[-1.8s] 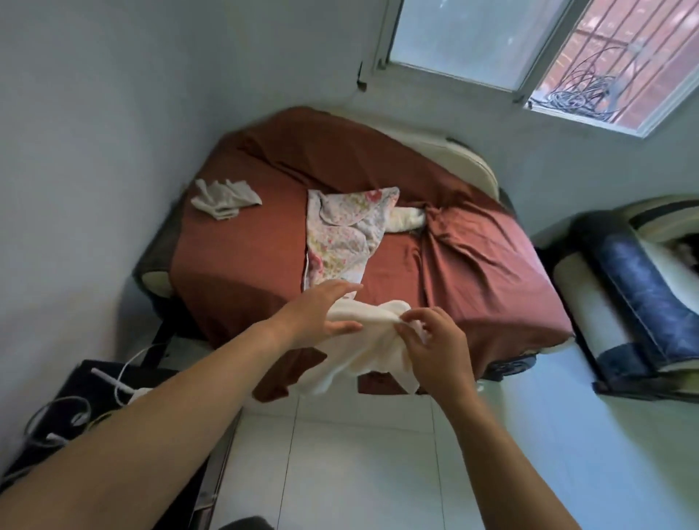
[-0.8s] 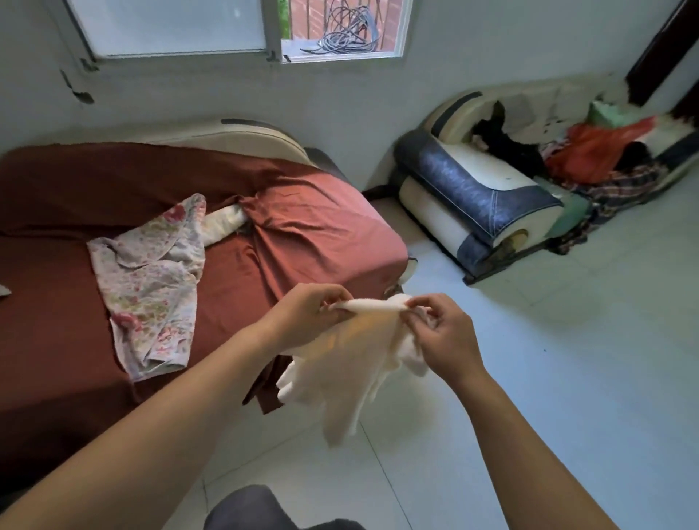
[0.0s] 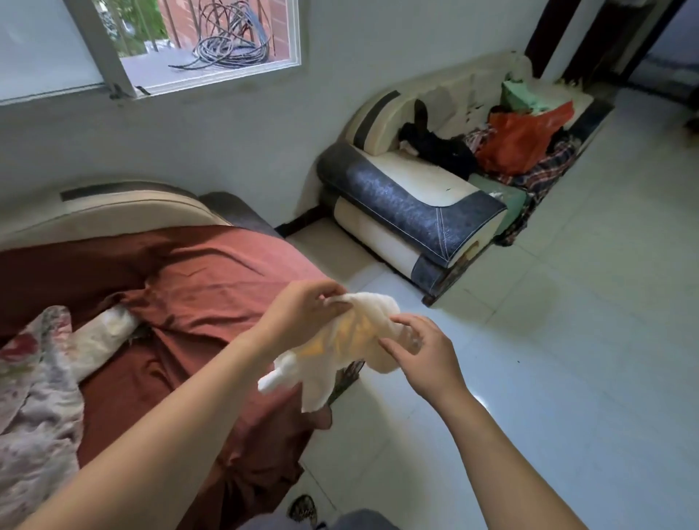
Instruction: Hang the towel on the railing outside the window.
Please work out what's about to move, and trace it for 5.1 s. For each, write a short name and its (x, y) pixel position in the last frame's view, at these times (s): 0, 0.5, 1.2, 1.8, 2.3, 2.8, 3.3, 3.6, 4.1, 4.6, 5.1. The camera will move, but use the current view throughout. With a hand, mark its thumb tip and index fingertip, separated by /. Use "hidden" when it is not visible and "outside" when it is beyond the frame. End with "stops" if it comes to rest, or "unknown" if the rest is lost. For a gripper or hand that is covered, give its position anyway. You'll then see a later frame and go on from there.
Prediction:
cream white towel: (336, 344) (398, 237) (409, 128) (316, 35) (255, 8) outside outside outside outside outside outside
left hand: (349, 304)/(347, 304) (416, 191)/(409, 197) (411, 80)/(407, 87) outside outside outside outside outside outside outside outside
right hand: (379, 340)/(386, 318) (426, 226)/(433, 210) (424, 124)/(427, 109) (323, 12)/outside outside outside outside outside outside outside outside

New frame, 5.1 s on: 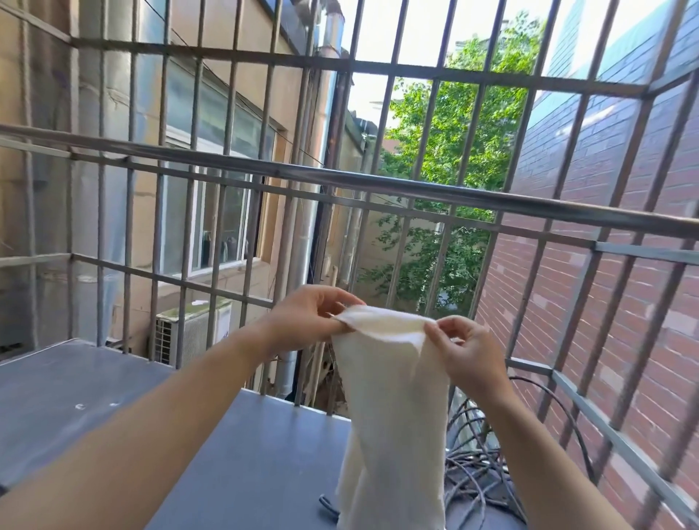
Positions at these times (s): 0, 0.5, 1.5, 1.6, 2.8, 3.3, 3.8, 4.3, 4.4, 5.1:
cream white towel: (393, 421) (371, 437) (366, 405) (361, 404) (436, 265) (485, 248) (447, 233) (415, 254) (419, 250) (432, 258)
left hand: (354, 327)/(368, 308) (389, 309)/(395, 323) (406, 267)/(407, 275) (422, 270)/(421, 277) (482, 141)/(478, 141) (489, 181)/(477, 158) (477, 155)/(470, 133) (445, 153)/(443, 160) (450, 162)/(446, 161) (437, 161)/(432, 155)
right hand: (424, 323)/(425, 332) (432, 338)/(433, 336) (421, 325)/(427, 296) (406, 310)/(408, 283) (493, 158)/(493, 148) (502, 145)/(510, 142) (509, 132)/(518, 135) (447, 180)/(449, 180) (445, 176)/(452, 180) (467, 174)/(468, 167)

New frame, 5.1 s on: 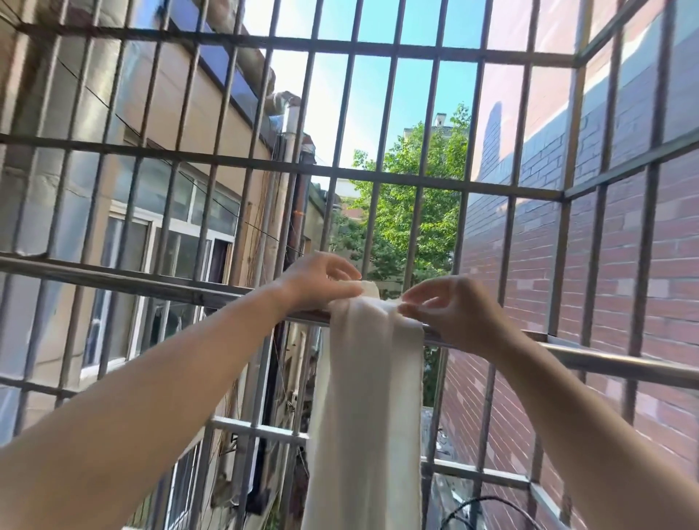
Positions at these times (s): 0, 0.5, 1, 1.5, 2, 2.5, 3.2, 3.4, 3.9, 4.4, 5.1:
cream white towel: (367, 410) (364, 427) (394, 399) (391, 419) (407, 400) (405, 434) (402, 433) (408, 435) (399, 424) (406, 426) (390, 425)
left hand: (367, 291)/(363, 280) (394, 339)/(392, 310) (356, 279)/(352, 272) (374, 339)/(375, 311) (361, 279)/(368, 274) (371, 317)/(373, 311) (323, 309)/(321, 310) (322, 290)/(325, 292) (299, 282)/(295, 280) (316, 301)/(318, 297) (317, 324)/(320, 307)
right hand: (399, 310)/(401, 299) (394, 343)/(399, 299) (455, 306)/(457, 298) (415, 341)/(419, 327) (463, 305)/(462, 305) (399, 342)/(406, 322) (367, 329)/(376, 313) (367, 330)/(375, 314) (373, 317)/(379, 316) (376, 318)/(380, 320) (375, 322)/(383, 321)

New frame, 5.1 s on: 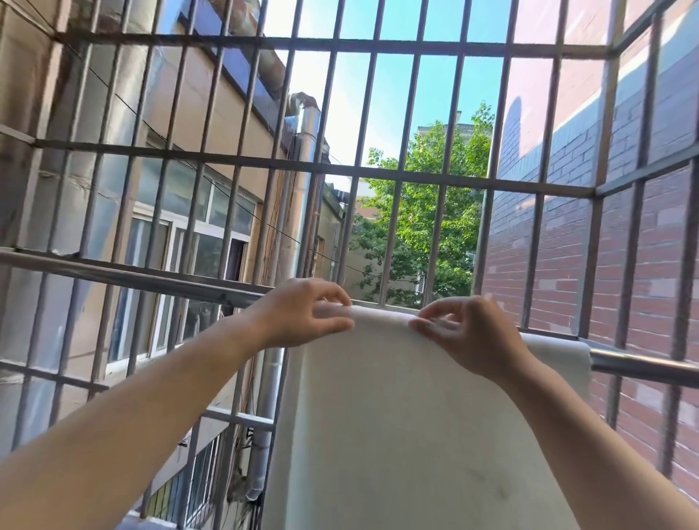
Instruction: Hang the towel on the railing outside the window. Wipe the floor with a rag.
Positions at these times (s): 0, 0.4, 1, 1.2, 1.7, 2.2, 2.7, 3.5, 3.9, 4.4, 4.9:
cream white towel: (421, 426) (419, 433) (419, 426) (413, 431) (413, 433) (413, 470) (413, 490) (413, 490) hidden hidden hidden
left hand: (351, 323)/(352, 306) (362, 327)/(368, 308) (356, 284)/(359, 278) (384, 319)/(381, 317) (381, 312)/(354, 319) (379, 350)/(382, 308) (326, 495)/(340, 428) outside unknown
right hand: (410, 322)/(417, 321) (437, 348)/(445, 324) (454, 310)/(456, 305) (450, 315)/(453, 315) (451, 347)/(456, 328) (449, 365)/(457, 324) (376, 522)/(387, 459) outside unknown

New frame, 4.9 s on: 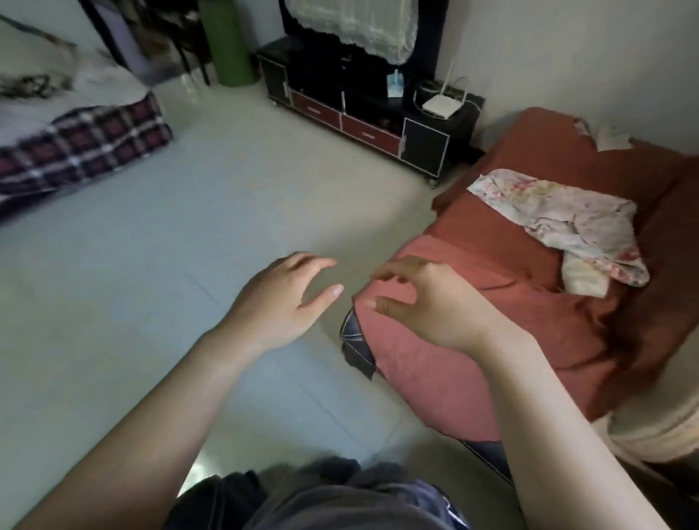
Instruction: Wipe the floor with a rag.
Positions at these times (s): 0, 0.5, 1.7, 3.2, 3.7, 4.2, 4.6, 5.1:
left hand: (340, 285)/(337, 259) (184, 233)/(183, 219) (264, 20)/(265, 22) outside outside outside outside outside
right hand: (365, 300)/(368, 272) (205, 242)/(206, 229) (274, 19)/(278, 22) outside outside outside outside outside

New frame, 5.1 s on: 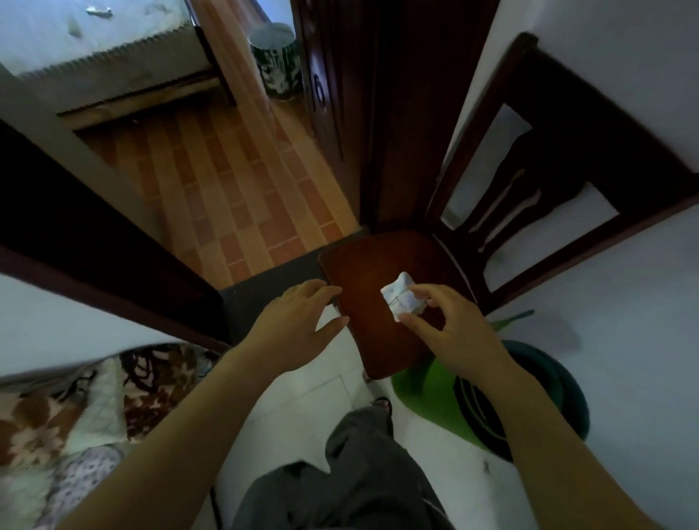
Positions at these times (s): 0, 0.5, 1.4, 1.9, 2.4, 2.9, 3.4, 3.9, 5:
small crumpled white and blue rag: (402, 296) (402, 296) (393, 294) (417, 268) (466, 502) outside hidden hidden hidden
left hand: (351, 314)/(344, 280) (391, 262)/(389, 248) (377, 269)/(380, 262) (412, 223)/(429, 217) (493, 422)/(537, 427) outside unknown
right hand: (399, 314)/(406, 286) (406, 277)/(418, 265) (384, 298)/(394, 290) (405, 257)/(429, 261) (468, 482)/(509, 517) unknown

